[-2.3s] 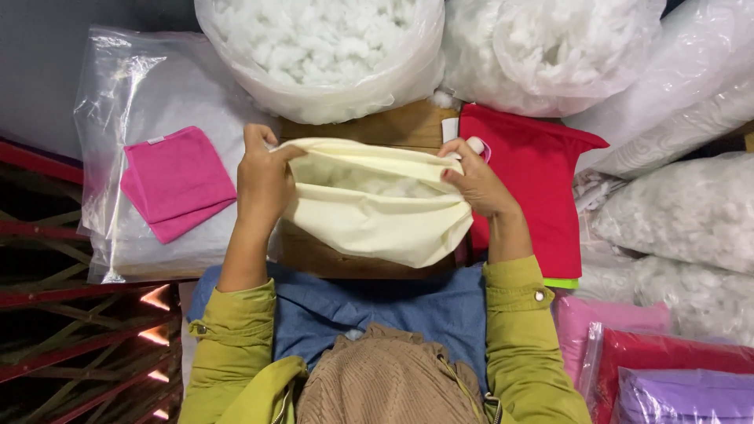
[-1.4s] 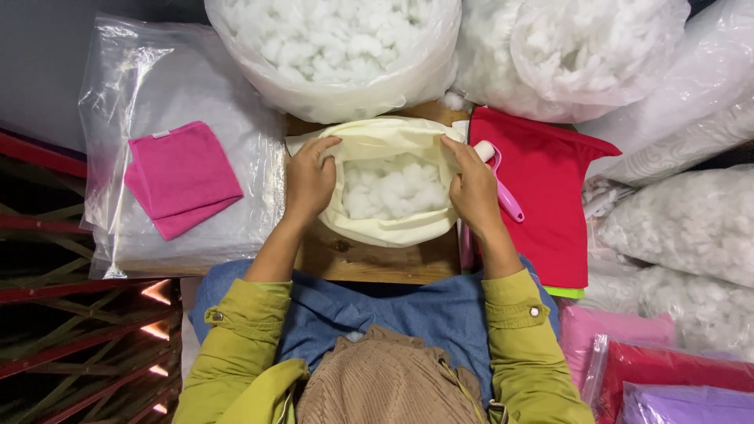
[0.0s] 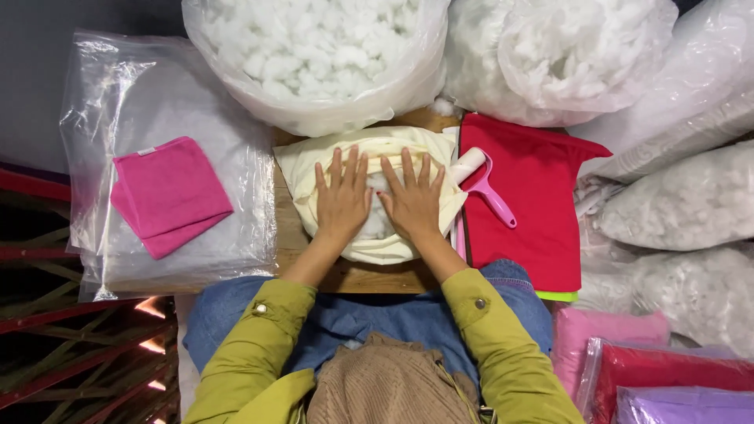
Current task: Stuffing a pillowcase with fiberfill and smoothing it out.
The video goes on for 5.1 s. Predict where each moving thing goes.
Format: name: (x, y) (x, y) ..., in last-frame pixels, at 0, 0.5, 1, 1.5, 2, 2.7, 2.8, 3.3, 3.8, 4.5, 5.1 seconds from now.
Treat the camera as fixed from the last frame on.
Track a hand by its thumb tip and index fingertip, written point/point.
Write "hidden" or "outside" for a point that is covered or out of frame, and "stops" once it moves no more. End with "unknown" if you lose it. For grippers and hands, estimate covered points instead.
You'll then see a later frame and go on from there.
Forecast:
large clump of white fiberfill: hidden hidden hidden (364, 23) (379, 96) (378, 207) (380, 206) (371, 209) (369, 209) (373, 215) (382, 220)
left hand: (370, 188)/(366, 157) (357, 141)/(347, 111) (299, 48)/(294, 8) (334, 39)/(341, 5) (333, 95)/(365, 52) (357, 219)/(359, 206) (345, 212)/(347, 201) (349, 207)/(350, 195) (350, 204)/(354, 181) (353, 205)/(353, 178) (346, 212)/(359, 201)
right hand: (382, 193)/(384, 160) (385, 165)/(385, 137) (335, 60)/(317, 14) (392, 29)/outside (408, 100)/(409, 71) (406, 219)/(400, 207) (423, 215)/(417, 198) (405, 227)/(391, 210) (383, 228)/(382, 185) (393, 253)/(380, 218) (415, 227)/(413, 218)

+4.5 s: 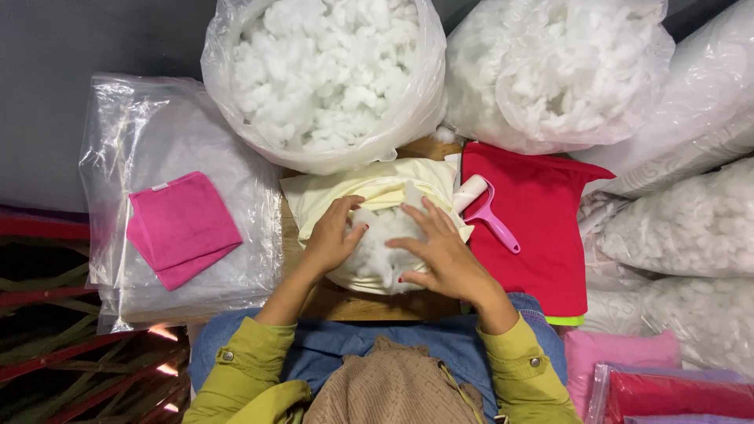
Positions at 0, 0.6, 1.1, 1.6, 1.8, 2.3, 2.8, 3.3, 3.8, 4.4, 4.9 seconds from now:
cream pillowcase: (377, 224) (377, 224) (379, 227) (376, 237) (372, 233) (372, 240) (372, 240) (372, 240) (384, 243) (389, 222) (387, 219)
left hand: (362, 230)/(361, 203) (355, 237)/(368, 226) (369, 241)/(370, 233) (354, 220)/(353, 219) (360, 225)/(358, 220) (366, 248)/(375, 217) (375, 276)/(369, 215) (371, 259)/(361, 210) (350, 222)/(338, 214) (279, 197)/(284, 188) (321, 228)/(311, 204)
right hand: (403, 279)/(390, 244) (425, 251)/(422, 242) (409, 272)/(415, 265) (403, 245)/(416, 231) (384, 250)/(383, 208) (384, 245)/(384, 207) (381, 267)/(372, 217) (399, 248)/(386, 203) (444, 233)/(440, 206) (504, 207)/(504, 193) (476, 226)/(470, 197)

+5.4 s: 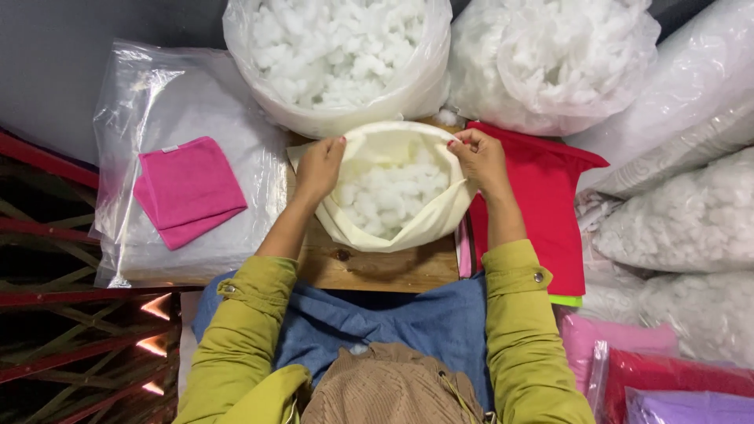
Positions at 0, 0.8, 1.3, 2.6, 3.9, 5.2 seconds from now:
small tuft of white fiberfill: hidden hidden (351, 42) (402, 195) hidden hidden
small tuft of white fiberfill: hidden hidden hidden hidden (371, 58) (397, 205)
left hand: (339, 143)/(340, 151) (324, 86)/(301, 21) (325, 56)/(339, 36) (385, 216)/(387, 177) (307, 72)/(312, 66) (375, 223)/(382, 204)
right hand: (452, 152)/(454, 141) (343, 72)/(325, 12) (368, 51)/(368, 38) (426, 205)/(419, 165) (371, 70)/(363, 60) (427, 222)/(409, 178)

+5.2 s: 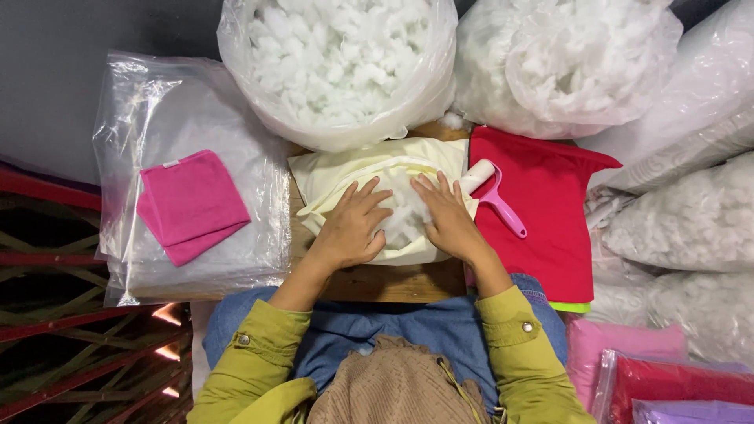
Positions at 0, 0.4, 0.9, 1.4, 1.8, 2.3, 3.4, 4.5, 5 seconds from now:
cream pillowcase: (385, 201) (385, 201) (385, 201) (385, 201) (385, 201) (385, 201) (385, 201) (393, 203) (398, 185)
left hand: (380, 230)/(387, 210) (383, 226)/(382, 193) (373, 225)/(374, 185) (341, 192)/(344, 189) (380, 225)/(377, 190) (358, 214)/(364, 188) (378, 223)/(372, 191) (359, 191)/(343, 165) (306, 168)/(311, 155)
right hand: (432, 226)/(413, 181) (394, 220)/(390, 190) (399, 226)/(398, 198) (394, 242)/(397, 238) (394, 217)/(397, 185) (413, 224)/(411, 191) (411, 217)/(402, 179) (457, 201)/(451, 171) (502, 188)/(500, 181)

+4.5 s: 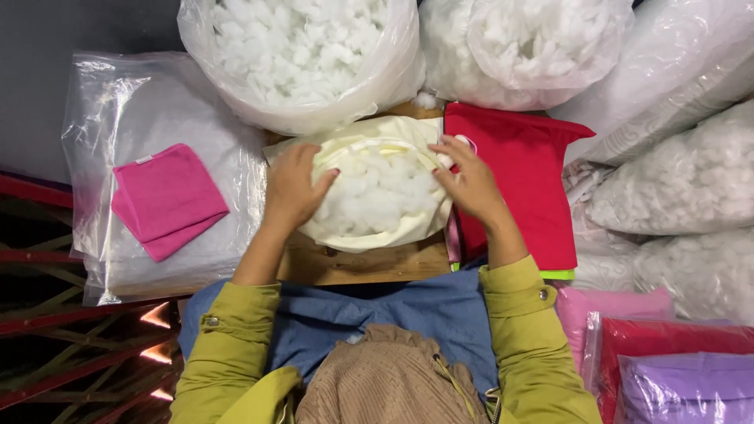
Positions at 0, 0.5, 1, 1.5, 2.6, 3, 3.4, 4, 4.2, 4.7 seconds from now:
cream pillowcase: (371, 184) (375, 165) (364, 173) (338, 184) (370, 208) (369, 212) (368, 206) (365, 171) stops
left hand: (338, 175)/(321, 151) (283, 156)/(287, 142) (343, 159)/(345, 152) (407, 194)/(405, 191) (266, 214)/(262, 225) (373, 249)/(366, 231) (375, 222)/(378, 207) (373, 187)/(380, 180) (374, 192)/(383, 185) (384, 191)/(384, 183)
right hand: (435, 179)/(428, 150) (479, 163)/(477, 157) (457, 165)/(457, 152) (418, 195)/(416, 184) (485, 192)/(483, 186) (462, 232)/(463, 223) (453, 214)/(460, 202) (383, 183)/(390, 179) (389, 185)/(396, 184) (397, 184)/(400, 183)

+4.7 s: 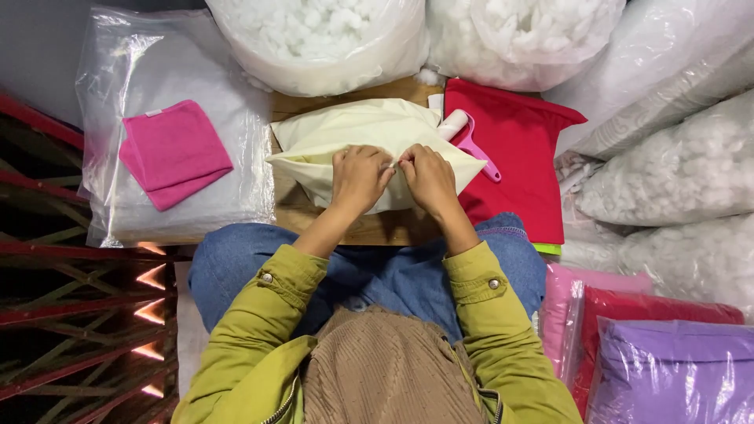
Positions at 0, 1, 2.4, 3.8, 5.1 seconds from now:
cream pillowcase: (371, 153) (361, 159) (363, 156) (363, 156) (366, 187)
left hand: (390, 170)/(389, 162) (417, 176)/(416, 167) (412, 168)/(415, 169) (404, 153)/(404, 153) (368, 203)/(350, 191)
right hand: (402, 164)/(405, 164) (433, 167)/(435, 170) (422, 163)/(426, 162) (421, 160)/(423, 158) (381, 190)/(387, 177)

